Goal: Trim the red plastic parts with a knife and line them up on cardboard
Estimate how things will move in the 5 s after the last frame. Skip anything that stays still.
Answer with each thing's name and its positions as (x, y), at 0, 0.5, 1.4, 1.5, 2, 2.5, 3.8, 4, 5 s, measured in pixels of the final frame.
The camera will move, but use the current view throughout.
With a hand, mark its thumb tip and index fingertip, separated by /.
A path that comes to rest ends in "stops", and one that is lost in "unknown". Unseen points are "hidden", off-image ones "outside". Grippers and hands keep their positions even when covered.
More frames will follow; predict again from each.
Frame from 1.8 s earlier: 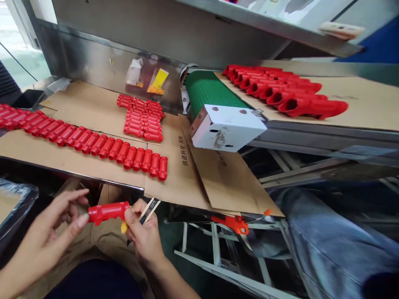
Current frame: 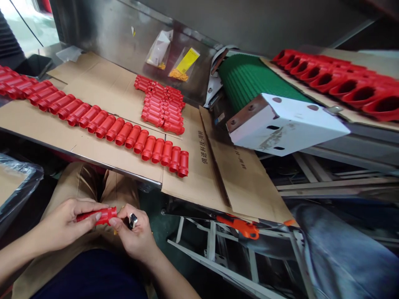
white utility knife: (132, 220) (132, 225) (134, 219) (133, 221) (128, 247) (129, 237) (119, 225) (117, 230) (130, 260)
red plastic tube part: (99, 216) (98, 218) (96, 220) (97, 219) (99, 215) (100, 214) (86, 215) (84, 221) (86, 209)
left hand: (102, 215)/(116, 208) (101, 216)/(115, 212) (93, 204)/(102, 204) (100, 200)/(107, 205) (104, 204)/(104, 214) (108, 208)/(102, 211) (87, 216)/(89, 205) (91, 225)/(89, 204) (85, 197)/(87, 189)
right hand: (108, 218)/(119, 230) (108, 220)/(119, 232) (108, 218)/(120, 226) (107, 218)/(119, 228) (112, 227)/(113, 226) (110, 223)/(116, 227) (95, 215)/(95, 234) (93, 226)/(95, 241) (98, 246)/(89, 233)

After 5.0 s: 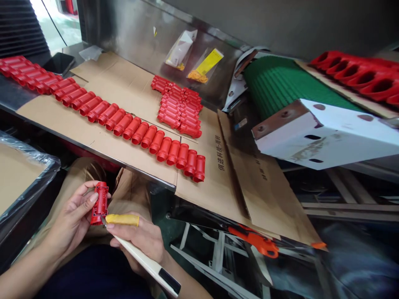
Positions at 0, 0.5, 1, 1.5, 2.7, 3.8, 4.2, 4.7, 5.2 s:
white utility knife: (143, 260) (146, 260) (151, 257) (138, 253) (160, 210) (151, 254) (153, 254) (155, 253) (159, 254)
red plastic tube part: (99, 203) (98, 204) (101, 205) (102, 209) (102, 222) (96, 209) (94, 209) (95, 209) (100, 206)
left hand: (100, 192)/(101, 184) (98, 193)/(100, 184) (101, 194)/(101, 186) (102, 212)/(97, 207) (104, 205)/(111, 197) (105, 211)/(104, 202) (101, 211)/(102, 196) (102, 211)/(103, 195) (106, 205)/(97, 186)
right hand: (111, 241)/(105, 228) (115, 243)/(106, 231) (130, 222)/(125, 213) (115, 227)/(109, 214) (128, 203)/(125, 206) (118, 230)/(113, 219) (120, 231)/(115, 221) (121, 230)/(119, 222) (122, 230)/(119, 223)

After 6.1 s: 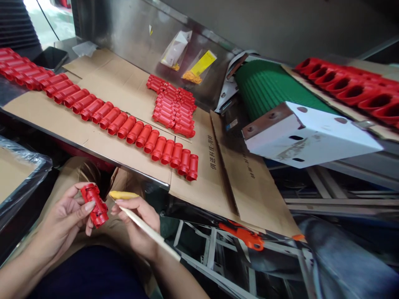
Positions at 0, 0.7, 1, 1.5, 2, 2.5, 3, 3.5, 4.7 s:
white utility knife: (148, 232) (146, 257) (145, 260) (147, 264) (144, 269) (150, 211) (150, 241) (141, 241) (152, 255)
left hand: (98, 201)/(94, 189) (97, 208)/(86, 185) (97, 209)/(85, 186) (93, 208)/(84, 186) (96, 203)/(88, 188) (99, 209)/(91, 187) (93, 200)/(84, 181) (93, 199)/(87, 181) (95, 200)/(94, 181)
right hand: (119, 214)/(115, 207) (115, 230)/(109, 217) (113, 233)/(110, 221) (114, 235)/(112, 226) (114, 230)/(107, 223) (126, 207)/(121, 203) (110, 263)/(104, 262) (112, 222)/(107, 211) (114, 231)/(109, 217)

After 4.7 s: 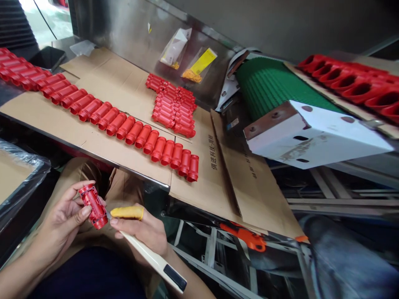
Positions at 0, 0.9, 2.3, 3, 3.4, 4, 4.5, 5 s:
white utility knife: (152, 259) (138, 265) (144, 270) (135, 281) (153, 268) (140, 254) (146, 255) (157, 233)
red plastic tube part: (94, 207) (97, 220) (99, 218) (101, 217) (101, 214) (102, 216) (102, 218) (104, 226)
left hand: (93, 203)/(93, 183) (103, 204)/(114, 200) (108, 202)/(113, 198) (110, 203)/(116, 202) (102, 199)/(106, 190) (103, 216)/(98, 200) (104, 218)/(97, 201) (103, 219)/(104, 201)
right hand: (112, 235)/(108, 221) (95, 251)/(90, 234) (93, 262)/(89, 252) (93, 244)/(87, 246) (108, 258)/(99, 248) (113, 226)/(105, 213) (117, 225)/(110, 215) (123, 215)/(116, 213)

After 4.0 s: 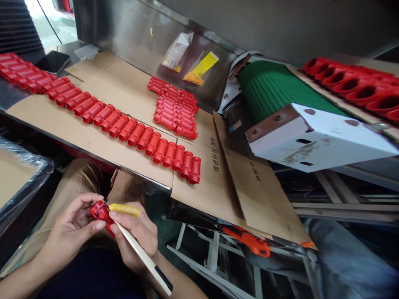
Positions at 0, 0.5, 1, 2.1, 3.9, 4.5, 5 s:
white utility knife: (142, 256) (148, 257) (159, 235) (143, 226) (240, 183) (236, 219) (232, 221)
red plastic tube part: (104, 217) (104, 219) (106, 228) (107, 220) (209, 176) stops
left hand: (105, 217)/(101, 200) (106, 219)/(100, 202) (105, 220)/(106, 202) (103, 224)/(116, 208) unknown
right hand: (115, 227)/(108, 214) (119, 226)/(113, 216) (125, 217)/(118, 214) (117, 214)/(114, 220) (214, 178)/(214, 186) (212, 178)/(197, 188) unknown

